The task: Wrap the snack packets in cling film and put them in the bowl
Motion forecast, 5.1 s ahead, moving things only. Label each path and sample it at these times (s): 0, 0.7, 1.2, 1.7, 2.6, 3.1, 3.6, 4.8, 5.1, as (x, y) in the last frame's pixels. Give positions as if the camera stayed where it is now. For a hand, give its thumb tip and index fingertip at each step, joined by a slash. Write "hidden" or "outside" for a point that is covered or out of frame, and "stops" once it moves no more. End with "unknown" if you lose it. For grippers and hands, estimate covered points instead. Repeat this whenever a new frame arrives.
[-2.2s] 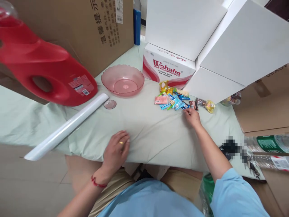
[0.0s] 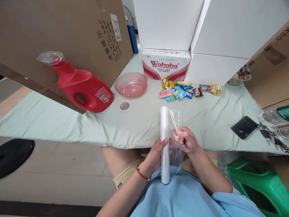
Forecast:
roll of cling film: (165, 145) (158, 141) (153, 127) (149, 122) (144, 121) (145, 120) (145, 121) (145, 119) (146, 118)
sheet of clear cling film: (175, 133) (179, 130) (175, 124) (172, 125) (172, 125) (171, 124) stops
left hand: (167, 138)/(169, 143) (167, 137)/(160, 135) (159, 129)/(152, 125) (151, 121)/(148, 120) (145, 118)/(143, 118) (140, 119)/(140, 114) (147, 121)/(144, 117) (153, 125)/(150, 120) (154, 127)/(150, 120)
right hand: (177, 131)/(183, 139) (192, 125)/(197, 132) (189, 120)/(191, 124) (188, 119)/(190, 122) (193, 117)/(195, 120) (194, 119)/(197, 122) (198, 120)/(201, 123) (196, 137)/(202, 140) (204, 139)/(213, 145)

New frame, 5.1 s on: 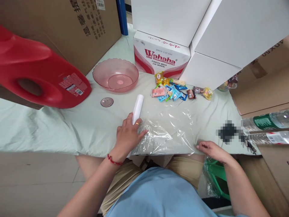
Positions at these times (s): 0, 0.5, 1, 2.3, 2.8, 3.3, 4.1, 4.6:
roll of cling film: (135, 120) (134, 121) (135, 121) (124, 123) (121, 125) (121, 126) (82, 131) (75, 129)
light blue snack packet: (176, 94) (174, 93) (181, 111) (171, 119) stops
left hand: (145, 130)/(140, 122) (144, 128)/(140, 121) (137, 125)/(140, 121) (129, 119)/(122, 119) (127, 119)/(121, 121) (127, 120)/(120, 122) (91, 125)/(79, 126) (99, 120)/(91, 113)
right hand: (196, 145)/(203, 150) (173, 100)/(179, 88) (185, 116)/(182, 107) (138, 126)/(140, 113) (137, 126)/(140, 113) (137, 126)/(142, 113) (139, 126)/(143, 113) (139, 125)/(143, 112)

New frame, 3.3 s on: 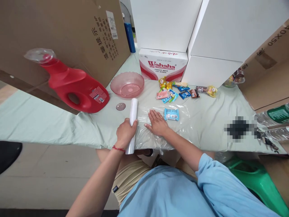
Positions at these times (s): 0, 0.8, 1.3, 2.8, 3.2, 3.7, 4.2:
roll of cling film: (132, 125) (103, 129) (100, 126) stops
light blue snack packet: (171, 115) (171, 115) (171, 115) (167, 122) stops
left hand: (136, 120)/(131, 122) (110, 124)/(102, 126) (115, 119)/(109, 114) (155, 123)/(153, 112) (149, 126)/(149, 116) (142, 138)/(151, 131) (148, 143)/(149, 144)
right hand: (145, 125)/(149, 113) (147, 124)/(150, 114) (147, 124)/(150, 113) (168, 127)/(165, 117) (182, 142)/(182, 127) (189, 145)/(185, 144) (188, 144)/(186, 145)

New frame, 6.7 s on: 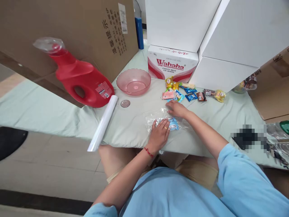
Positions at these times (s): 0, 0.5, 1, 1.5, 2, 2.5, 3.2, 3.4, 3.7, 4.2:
sheet of clear cling film: (168, 121) (166, 124) (167, 124) (167, 125) (167, 126) (167, 127) (175, 125) (176, 125) (175, 126) (166, 124)
left hand: (169, 129)/(172, 122) (168, 129)/(169, 122) (159, 127)/(160, 123) (166, 113)/(163, 109) (154, 124)/(157, 126) (156, 123)/(155, 118) (171, 124)/(170, 120) (173, 128)/(176, 131) (174, 130)/(174, 132) (167, 135)/(172, 130)
right hand: (169, 111)/(167, 106) (170, 117)/(169, 119) (173, 128)/(167, 125) (173, 128)/(166, 125) (173, 128)/(166, 123) (171, 132)/(164, 129) (172, 138)/(166, 130) (178, 139)/(172, 135) (184, 125)/(185, 121) (164, 122)/(162, 122)

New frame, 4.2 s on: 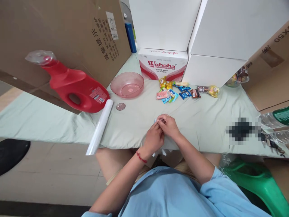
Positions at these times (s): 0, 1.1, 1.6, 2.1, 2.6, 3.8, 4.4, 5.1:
roll of cling film: (100, 127) (100, 127) (100, 127) (100, 127) (100, 127) (111, 127) (152, 133) (154, 134)
light blue snack packet: (160, 123) (165, 131) (195, 118) (208, 95) (208, 100) stops
sheet of clear cling film: (160, 123) (165, 131) (195, 118) (208, 95) (208, 100) stops
left hand: (163, 133)/(168, 128) (161, 129)/(161, 127) (160, 130)/(157, 125) (153, 135)/(156, 134) (142, 135)/(145, 135) (117, 122)/(108, 126) (157, 130)/(149, 132) (152, 129)/(152, 137)
right hand: (159, 121)/(156, 121) (173, 131)/(173, 128) (198, 119)/(197, 119) (211, 95)/(213, 97) (203, 120)/(201, 120) (197, 121)/(196, 120) (165, 126)/(158, 134) (171, 125)/(167, 132)

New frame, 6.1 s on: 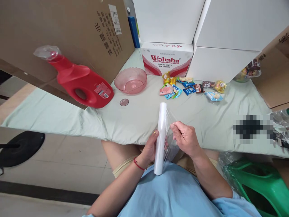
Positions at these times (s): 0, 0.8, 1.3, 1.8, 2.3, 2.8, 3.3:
roll of cling film: (161, 139) (159, 137) (158, 138) (159, 135) (155, 133) (146, 130) (147, 119)
left hand: (162, 132)/(164, 133) (164, 133)/(160, 133) (168, 134)/(161, 132) (168, 135)/(161, 131) (161, 130)/(156, 131) (149, 125)/(148, 128) (149, 113)/(147, 118)
right hand: (171, 125)/(173, 135) (198, 120)/(194, 124) (209, 120)/(204, 123) (222, 125)/(216, 125) (227, 123)/(221, 125) (219, 121)/(215, 123) (200, 111)/(198, 113)

